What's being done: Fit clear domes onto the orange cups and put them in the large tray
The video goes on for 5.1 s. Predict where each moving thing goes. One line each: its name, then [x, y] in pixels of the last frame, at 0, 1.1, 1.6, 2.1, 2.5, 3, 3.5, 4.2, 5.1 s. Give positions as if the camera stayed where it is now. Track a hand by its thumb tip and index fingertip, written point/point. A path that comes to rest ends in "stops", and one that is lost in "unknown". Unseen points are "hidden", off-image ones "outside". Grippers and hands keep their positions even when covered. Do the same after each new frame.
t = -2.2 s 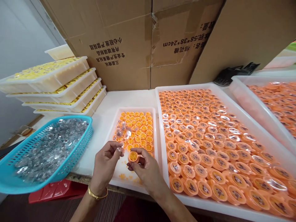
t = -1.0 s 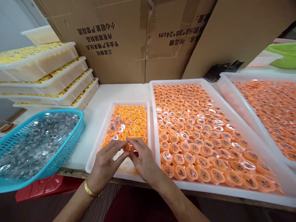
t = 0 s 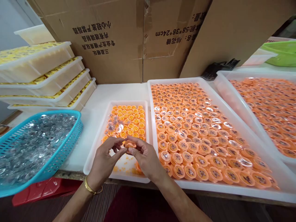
orange cup: [129, 146] [133, 144] [133, 146] [132, 144] [135, 143] [129, 145] [130, 146] [133, 145] [132, 143]
clear plastic dome: [129, 144] [133, 143] [133, 144] [132, 143] [135, 142] [129, 144] [129, 145] [132, 144] [125, 147]
left hand: [127, 148]/[127, 141] [134, 142]/[133, 133] [134, 142]/[136, 137] [132, 146]/[132, 135] [133, 148]/[130, 133] [133, 147]/[132, 141] [133, 148]/[135, 139] [131, 160]/[137, 151] [129, 153]/[129, 142]
right hand: [128, 147]/[126, 136] [137, 139]/[132, 133] [133, 141]/[132, 131] [132, 145]/[131, 133] [136, 139]/[134, 133] [134, 140]/[127, 139] [134, 141]/[129, 138] [135, 139]/[130, 137] [136, 138]/[131, 137]

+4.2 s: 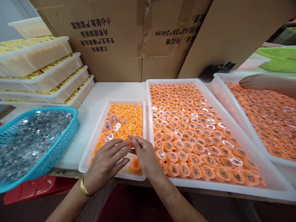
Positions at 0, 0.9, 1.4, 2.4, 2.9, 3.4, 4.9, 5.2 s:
orange cup: [129, 143] [129, 141] [127, 142] [130, 143] [164, 137] [193, 132] hidden hidden
clear plastic dome: [129, 142] [121, 145] [127, 141] [130, 141] [164, 135] [193, 131] hidden hidden
left hand: [127, 158]/[133, 149] [125, 151]/[126, 140] [129, 144]/[132, 138] [128, 145]/[129, 136] [115, 146]/[115, 138] [117, 142]/[119, 141] [124, 153]/[126, 148] [117, 153]/[121, 151]
right hand: [132, 137]/[127, 135] [133, 136]/[127, 135] [128, 139]/[125, 137] [131, 143]/[131, 131] [119, 161]/[111, 146] [194, 129]/[192, 129] [121, 148]/[118, 146] [122, 148]/[120, 146]

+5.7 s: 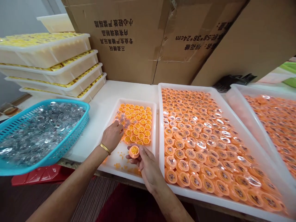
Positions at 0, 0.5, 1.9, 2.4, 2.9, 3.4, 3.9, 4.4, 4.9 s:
orange cup: [134, 151] [138, 150] [139, 157] [139, 158] [138, 155] [138, 155] [139, 155] [140, 155] [139, 152]
clear plastic dome: [122, 125] hidden [132, 151] [129, 152] [133, 146] [125, 128] [131, 141] [132, 144] [139, 150]
left hand: [123, 129]/[124, 131] [126, 159]/[142, 151] [129, 147]/[132, 146] [127, 148]/[129, 147] [132, 142]/[133, 141] [125, 128]/[125, 128] [129, 137]/[129, 138] [129, 140]/[132, 139] [139, 149]/[136, 145]
right hand: [140, 144]/[133, 146] [144, 142]/[136, 147] [143, 143]/[135, 151] [143, 143]/[137, 150] [144, 141]/[135, 149] [142, 143]/[134, 147] [144, 143]/[134, 142] [145, 142]/[135, 144] [143, 143]/[137, 147]

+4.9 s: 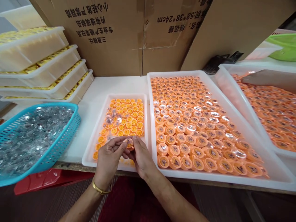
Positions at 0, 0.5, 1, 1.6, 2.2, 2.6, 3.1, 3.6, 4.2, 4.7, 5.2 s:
orange cup: [129, 144] [130, 144] [129, 142] [130, 145] [139, 148] [239, 141] hidden hidden hidden hidden hidden
clear plastic dome: [129, 142] [129, 143] [129, 140] [130, 143] [139, 145] [239, 139] hidden hidden hidden hidden hidden
orange cup: hidden hidden hidden hidden hidden hidden hidden [133, 136] [130, 142] [127, 148] [126, 145]
left hand: [129, 141]/[127, 138] [129, 140]/[125, 141] [130, 140]/[127, 143] [130, 142]/[132, 141] [137, 150]/[132, 139] unknown
right hand: [132, 135]/[128, 140] [134, 135]/[127, 137] [129, 140]/[126, 132] [132, 138]/[130, 131] [139, 145]/[133, 134] [238, 136]/[232, 130] [218, 146]/[216, 148] [176, 145]/[173, 138] [133, 139]/[132, 136] [130, 146]/[128, 144] [127, 146]/[127, 142]

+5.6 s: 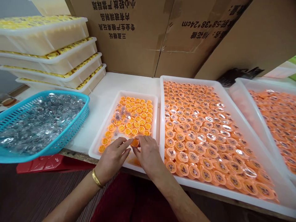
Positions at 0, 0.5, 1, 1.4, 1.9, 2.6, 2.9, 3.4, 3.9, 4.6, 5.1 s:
clear plastic dome: hidden hidden hidden [119, 147] [123, 142] [129, 136] [127, 134] [134, 137] [136, 140] [133, 141] [135, 139]
left hand: [128, 149]/[134, 140] [130, 149]/[137, 141] [130, 148]/[135, 141] [117, 145]/[119, 145] [118, 142]/[121, 142] [129, 132]/[128, 135] [125, 135]/[127, 132] [129, 139]/[134, 136] [131, 143]/[134, 140] [133, 140]/[135, 133] [135, 142]/[136, 135]
right hand: [135, 144]/[134, 140] [135, 144]/[134, 140] [136, 143]/[134, 139] [136, 142]/[137, 138] [130, 147]/[130, 139] [137, 141]/[137, 133] [139, 140]/[139, 133] [138, 143]/[134, 136] [140, 140]/[136, 135] [135, 142]/[135, 132] [142, 138]/[138, 133]

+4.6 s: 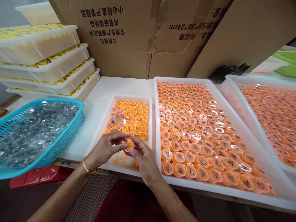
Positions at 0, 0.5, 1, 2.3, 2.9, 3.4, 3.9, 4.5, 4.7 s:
orange cup: [128, 147] [131, 144] [133, 143] [133, 144] [129, 145] [165, 136] hidden hidden hidden
clear plastic dome: [128, 145] [131, 143] [133, 141] [133, 142] [129, 142] [165, 134] hidden hidden hidden
right hand: [130, 146]/[130, 136] [137, 142]/[133, 137] [133, 143]/[135, 139] [136, 143]/[136, 139] [128, 145]/[126, 137] [166, 134]/[164, 129] [207, 136]/[205, 139] [143, 148]/[141, 144] [128, 143]/[127, 139]

